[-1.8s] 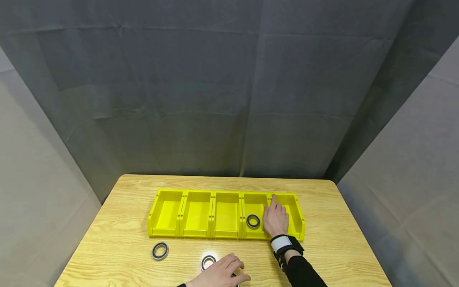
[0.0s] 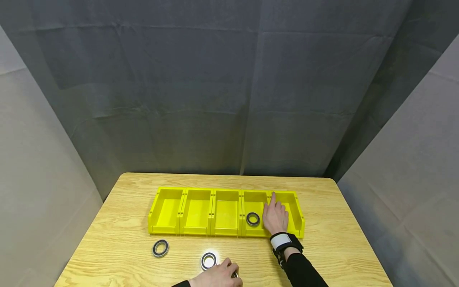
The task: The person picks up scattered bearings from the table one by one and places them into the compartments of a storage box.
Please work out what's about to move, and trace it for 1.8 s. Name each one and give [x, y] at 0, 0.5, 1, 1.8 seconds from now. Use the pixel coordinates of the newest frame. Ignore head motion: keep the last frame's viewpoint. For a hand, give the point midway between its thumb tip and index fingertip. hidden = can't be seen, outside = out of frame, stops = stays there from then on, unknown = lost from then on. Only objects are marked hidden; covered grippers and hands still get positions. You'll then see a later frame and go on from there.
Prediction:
black and silver ring bearing: [232, 277] [230, 259] [229, 225] [231, 203]
left hand: outside [238, 265] [236, 232] [237, 207]

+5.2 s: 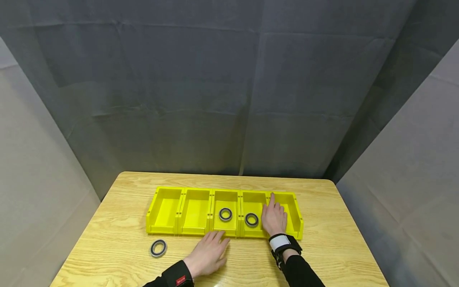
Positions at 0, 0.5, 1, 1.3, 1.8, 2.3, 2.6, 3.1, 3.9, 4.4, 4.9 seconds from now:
black and silver ring bearing: hidden hidden [207, 260] [207, 260] [207, 259] [207, 259] [208, 259] [206, 255] [198, 223] [198, 214] [197, 206]
left hand: [230, 248] [221, 261] [217, 268] [217, 265] [216, 264] [217, 264] [217, 264] [214, 260] [206, 226] [206, 215] [206, 207]

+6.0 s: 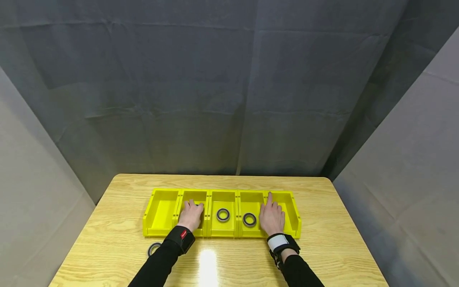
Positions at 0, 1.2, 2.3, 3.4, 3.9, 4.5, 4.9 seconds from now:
left hand: [202, 209] [203, 206] [167, 231] [168, 245] [166, 247] stops

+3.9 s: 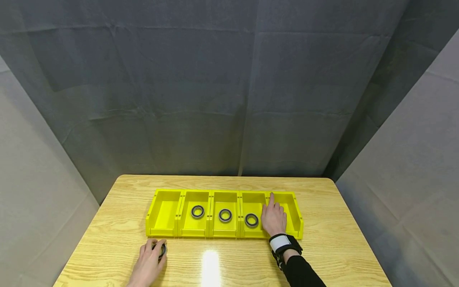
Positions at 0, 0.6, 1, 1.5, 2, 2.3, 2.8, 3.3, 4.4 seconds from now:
black and silver ring bearing: [158, 250] [158, 250] [157, 249] [155, 244] [156, 236] [155, 233] [156, 229] [156, 227] [158, 219]
left hand: [169, 247] [168, 248] [167, 247] [166, 242] [166, 235] [165, 231] [165, 227] [165, 224] [166, 217]

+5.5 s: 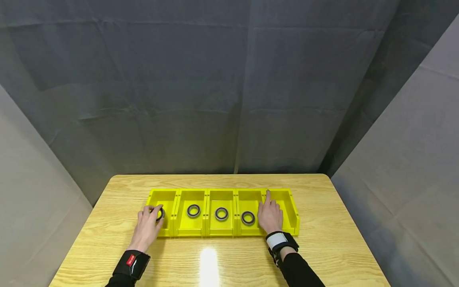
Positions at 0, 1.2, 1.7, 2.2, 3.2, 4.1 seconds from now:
black and silver ring bearing: [157, 213] [162, 206] [164, 207] [165, 209] stops

